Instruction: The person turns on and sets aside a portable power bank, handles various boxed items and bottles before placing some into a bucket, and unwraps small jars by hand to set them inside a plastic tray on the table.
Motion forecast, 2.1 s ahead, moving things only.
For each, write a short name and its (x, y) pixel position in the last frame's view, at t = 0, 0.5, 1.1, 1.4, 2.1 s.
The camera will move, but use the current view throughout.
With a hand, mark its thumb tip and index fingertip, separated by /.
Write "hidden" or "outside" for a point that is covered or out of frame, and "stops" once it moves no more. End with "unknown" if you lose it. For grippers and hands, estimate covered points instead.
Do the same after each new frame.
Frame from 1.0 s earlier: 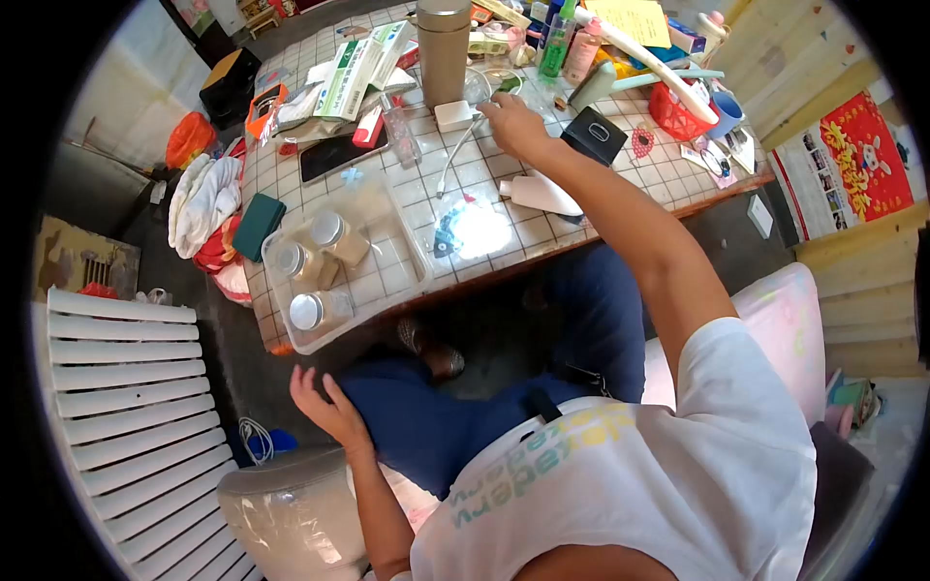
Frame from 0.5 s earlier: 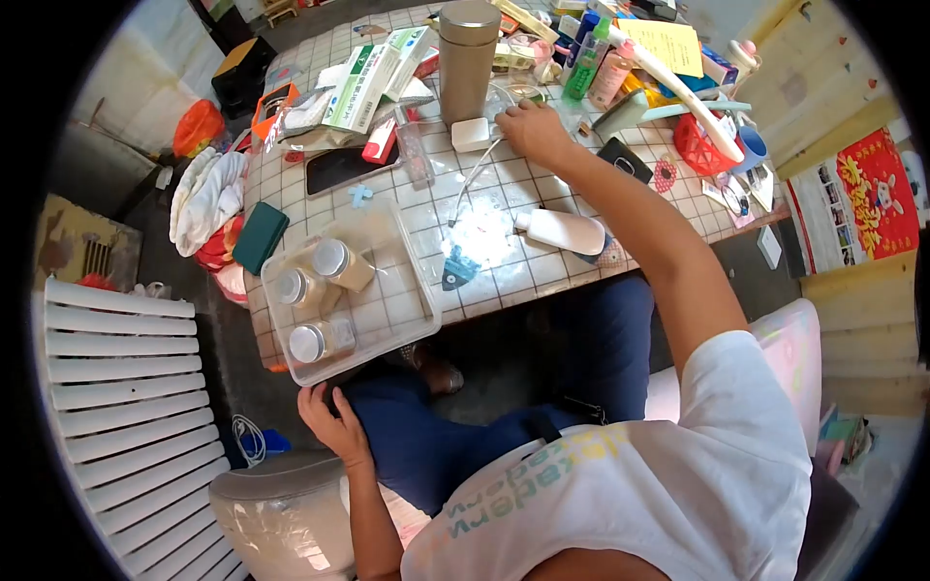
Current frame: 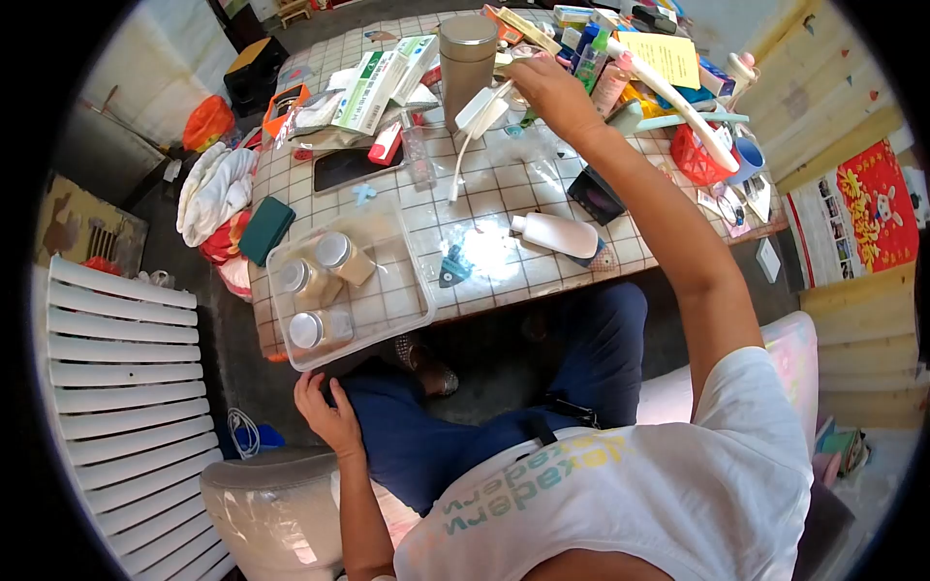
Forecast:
white charger with cable: (481, 112) (504, 145) stops
beige metal thermos: (466, 70) (466, 70) (480, 54) (571, 56) (571, 77)
right hand: (523, 86)/(513, 76) (474, 93)/(510, 52) (485, 20)/(517, 2) (558, 30)/(594, 12) (558, 74)/(595, 63)

